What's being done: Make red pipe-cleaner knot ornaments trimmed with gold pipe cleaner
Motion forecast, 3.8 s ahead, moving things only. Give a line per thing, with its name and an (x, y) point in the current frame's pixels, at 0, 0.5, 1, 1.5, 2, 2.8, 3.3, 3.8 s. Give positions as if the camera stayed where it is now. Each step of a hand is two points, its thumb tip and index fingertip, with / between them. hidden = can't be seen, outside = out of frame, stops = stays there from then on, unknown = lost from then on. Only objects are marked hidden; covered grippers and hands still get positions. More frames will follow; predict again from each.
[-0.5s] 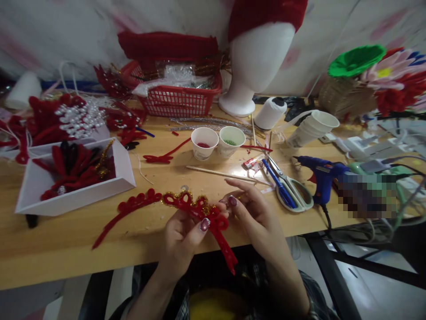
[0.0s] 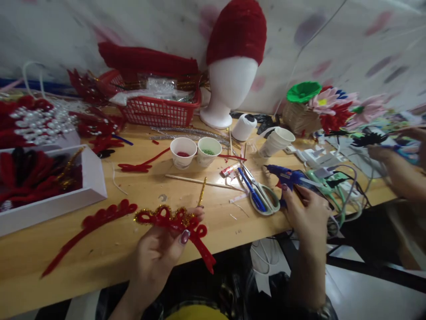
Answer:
red looped ornament with gold pipe-cleaner trim: (181, 225) (186, 227) (191, 238) (191, 241) (192, 241) (186, 239) (181, 237) (179, 239)
blue hot glue gun: (297, 183) (316, 185) (258, 215) (255, 216) (258, 216) (261, 220) (256, 221) (259, 228)
left hand: (190, 228)/(192, 211) (198, 234)/(199, 216) (193, 252)/(199, 226) (195, 250)/(205, 220) (191, 256)/(199, 228) (186, 248)/(197, 224) (183, 247)/(195, 227) (181, 247)/(195, 226)

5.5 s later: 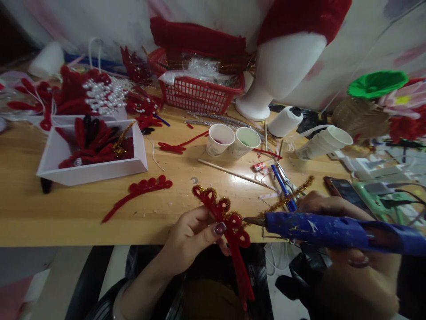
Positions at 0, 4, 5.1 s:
blue hot glue gun: (333, 232) (334, 191) (334, 191)
left hand: (224, 225)/(233, 222) (226, 228)/(229, 236) (228, 224)/(226, 234)
right hand: (328, 241)/(306, 213) (361, 256)/(409, 236) (274, 224)/(257, 230)

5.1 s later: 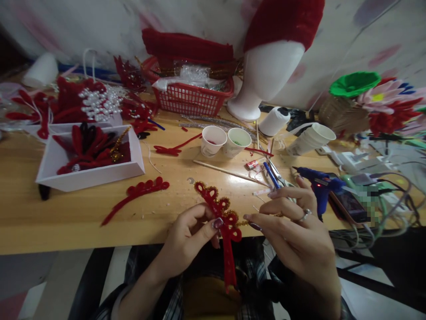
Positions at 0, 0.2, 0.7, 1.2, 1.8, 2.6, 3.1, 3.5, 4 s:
red looped ornament with gold pipe-cleaner trim: (223, 215) (222, 214) (221, 214) (221, 215) (222, 216) (231, 217) (228, 213) (224, 204) (225, 197)
left hand: (222, 217)/(221, 228) (222, 217)/(221, 226) (222, 220)/(220, 230) (221, 219)/(220, 231) (225, 221)/(222, 231) (232, 223)/(233, 238) (227, 220)/(226, 236) (222, 209)/(222, 224) (226, 203)/(221, 221)
right hand: (264, 215)/(249, 221) (257, 217)/(244, 223) (262, 216)/(247, 223) (260, 214)/(242, 220) (258, 219)/(245, 226) (267, 223)/(256, 233) (260, 214)/(250, 224) (254, 203)/(242, 211) (250, 198)/(242, 205)

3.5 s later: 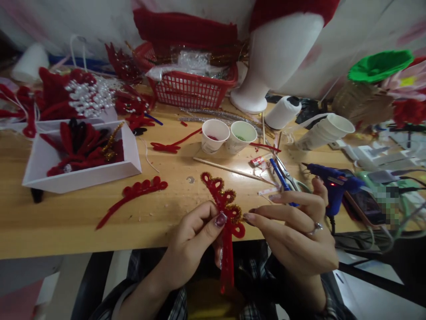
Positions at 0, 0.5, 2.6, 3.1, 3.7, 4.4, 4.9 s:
red looped ornament with gold pipe-cleaner trim: (226, 208) (226, 201) (228, 219) (228, 203) (230, 208) (231, 208) (233, 211)
left hand: (223, 215)/(223, 231) (228, 207)/(222, 226) (224, 218)/(238, 209) (220, 214)/(234, 219) (231, 217)/(232, 231) (230, 220)/(227, 232) (230, 221)/(229, 233)
right hand: (260, 207)/(246, 217) (255, 202)/(246, 211) (257, 190)/(249, 198) (256, 198)/(249, 204) (250, 212)/(246, 214) (277, 189)/(276, 191) (248, 209)/(244, 211)

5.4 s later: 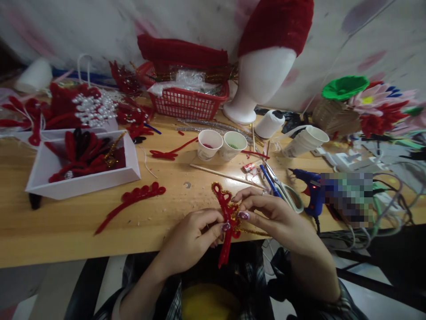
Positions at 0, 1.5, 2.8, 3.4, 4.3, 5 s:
red looped ornament with gold pipe-cleaner trim: (228, 213) (219, 210) (217, 207) (208, 196) (222, 274) (223, 279)
left hand: (224, 224)/(222, 238) (219, 213)/(218, 228) (220, 215)/(215, 227) (210, 201)/(207, 215) (252, 282)/(247, 269) (237, 234)/(237, 252)
right hand: (240, 212)/(239, 218) (245, 220)/(234, 221) (244, 219)/(234, 219) (274, 226)/(274, 224) (261, 251)/(253, 257) (266, 243)/(257, 244)

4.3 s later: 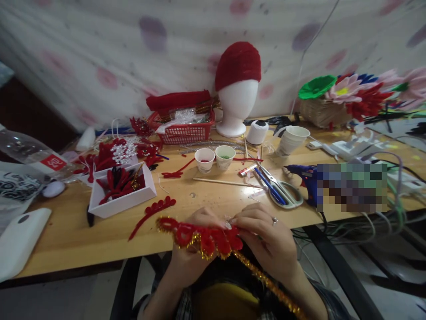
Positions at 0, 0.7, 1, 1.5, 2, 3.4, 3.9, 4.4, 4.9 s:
red looped ornament with gold pipe-cleaner trim: (210, 240) (212, 246) (209, 244) (220, 220) (267, 157) (224, 180) (213, 196) stops
left hand: (225, 238)/(226, 234) (211, 209)/(219, 225) (222, 221)/(210, 224) (199, 202)/(194, 213) (166, 187)/(166, 214) (213, 192)/(218, 194) (212, 214)/(225, 207) (219, 209)/(227, 209) (219, 209)/(226, 209)
right hand: (239, 225)/(230, 227) (245, 221)/(233, 219) (242, 219)/(231, 218) (249, 209)/(241, 208) (265, 183)/(260, 185) (240, 195)/(236, 200) (233, 205)/(228, 200) (229, 204)/(222, 204) (228, 201)/(223, 203)

